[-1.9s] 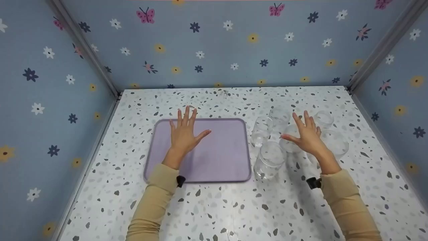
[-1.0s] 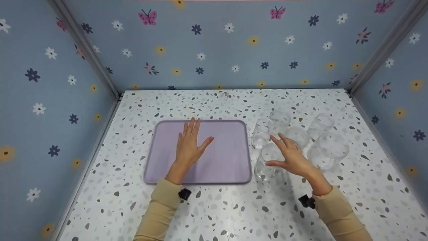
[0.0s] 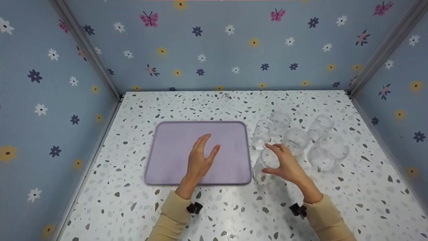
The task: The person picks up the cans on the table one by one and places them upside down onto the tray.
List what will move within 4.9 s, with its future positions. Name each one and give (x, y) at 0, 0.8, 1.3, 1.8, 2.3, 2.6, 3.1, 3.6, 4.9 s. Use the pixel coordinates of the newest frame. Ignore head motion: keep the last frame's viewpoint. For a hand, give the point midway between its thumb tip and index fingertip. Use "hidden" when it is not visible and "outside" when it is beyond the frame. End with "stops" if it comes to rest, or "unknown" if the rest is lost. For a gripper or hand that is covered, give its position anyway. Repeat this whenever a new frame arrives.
tall wide clear plastic jar: (267, 165) (255, 164) (245, 159) (243, 156) (243, 155) (243, 155) (237, 152) (226, 146) (205, 138)
left hand: (210, 137) (220, 144) (224, 148) (226, 148) (223, 148) (223, 147) (218, 143) (211, 138) (200, 124)
right hand: (259, 154) (258, 150) (255, 148) (254, 147) (255, 146) (254, 145) (253, 140) (254, 132) (253, 122)

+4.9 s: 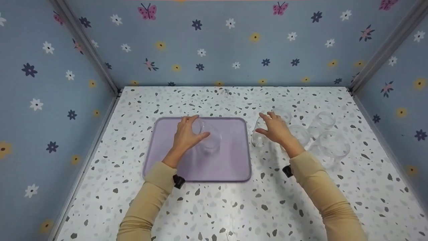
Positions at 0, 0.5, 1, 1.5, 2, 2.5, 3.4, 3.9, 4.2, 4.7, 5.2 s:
tall wide clear plastic jar: (205, 135) (194, 132) (184, 127) (172, 125) (169, 123) stops
tall slim clear plastic jar: (261, 131) (261, 131) (261, 131) (261, 131) (261, 131) (261, 131) (262, 131) (261, 129) (259, 125) (251, 119) (245, 118)
left hand: (199, 121) (191, 117) (182, 111) (172, 108) (167, 108) (167, 107) (169, 102) (181, 96) (189, 97) (202, 100) (211, 104)

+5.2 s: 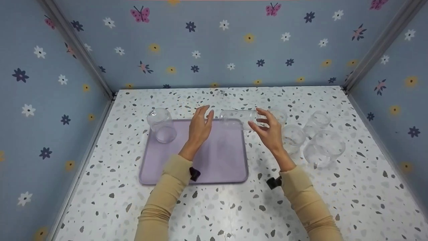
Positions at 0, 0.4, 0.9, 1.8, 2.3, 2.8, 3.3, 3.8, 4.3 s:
tall slim clear plastic jar: (240, 120) (237, 121) (235, 124) (233, 128) (230, 129) (218, 129) (206, 131) (199, 127) (197, 125)
left hand: (207, 105) (211, 108) (213, 110) (212, 116) (210, 117) (206, 116) (202, 115) (199, 113) (199, 111)
right hand: (248, 113) (248, 115) (247, 118) (246, 122) (250, 125) (256, 125) (264, 124) (271, 125) (276, 125)

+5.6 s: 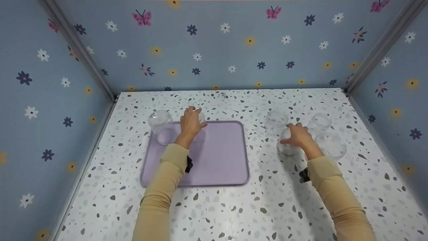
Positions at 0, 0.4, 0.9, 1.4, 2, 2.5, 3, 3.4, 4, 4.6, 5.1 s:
short clear plastic jar: (290, 141) (285, 139) (277, 135) (266, 128) (257, 129) (250, 135) (249, 139) (248, 138) (245, 135) (239, 132) (235, 131)
left hand: (199, 113) (201, 113) (208, 112) (215, 112) (223, 116) (230, 123) (232, 128) (233, 129) (232, 126) (231, 124) (231, 121)
right hand: (279, 130) (274, 129) (268, 125) (262, 119) (259, 119) (256, 124) (255, 126) (255, 125) (253, 122) (256, 115) (259, 112)

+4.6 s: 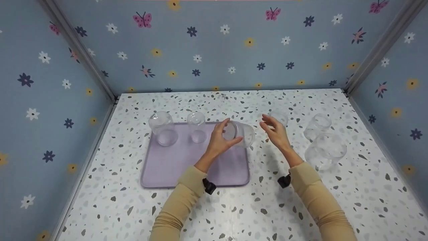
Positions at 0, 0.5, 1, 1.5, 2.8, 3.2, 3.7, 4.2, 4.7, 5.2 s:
short clear plastic jar: (239, 133) (234, 132) (232, 131) stops
short clear plastic jar: (277, 122) (277, 122) (277, 122) (277, 122) (277, 122) (276, 121) (277, 119) (276, 115) (270, 111) (261, 110)
left hand: (231, 125) (231, 122) (232, 122) (232, 122) (232, 123) (233, 124) (233, 121) (230, 119) (232, 113) (234, 111)
right hand: (256, 116) (259, 113) (261, 113) (265, 112) (268, 112) (268, 113) (270, 109) (271, 105) (265, 101) (257, 100)

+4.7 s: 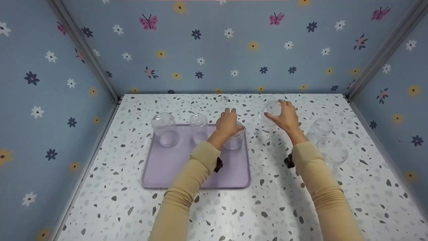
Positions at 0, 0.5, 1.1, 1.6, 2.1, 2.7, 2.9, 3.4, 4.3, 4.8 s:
short clear plastic jar: (272, 114) (264, 113) (257, 117) (256, 125) (254, 132) (253, 137) (252, 139) (245, 143) (218, 159) (201, 164)
left hand: (235, 116) (236, 114) (241, 111) (243, 119) (242, 128) (243, 134) (243, 136) (239, 139) (216, 154) (202, 154)
right hand: (267, 104) (260, 103) (257, 107) (259, 115) (257, 122) (256, 127) (255, 128) (257, 133) (276, 141) (296, 140)

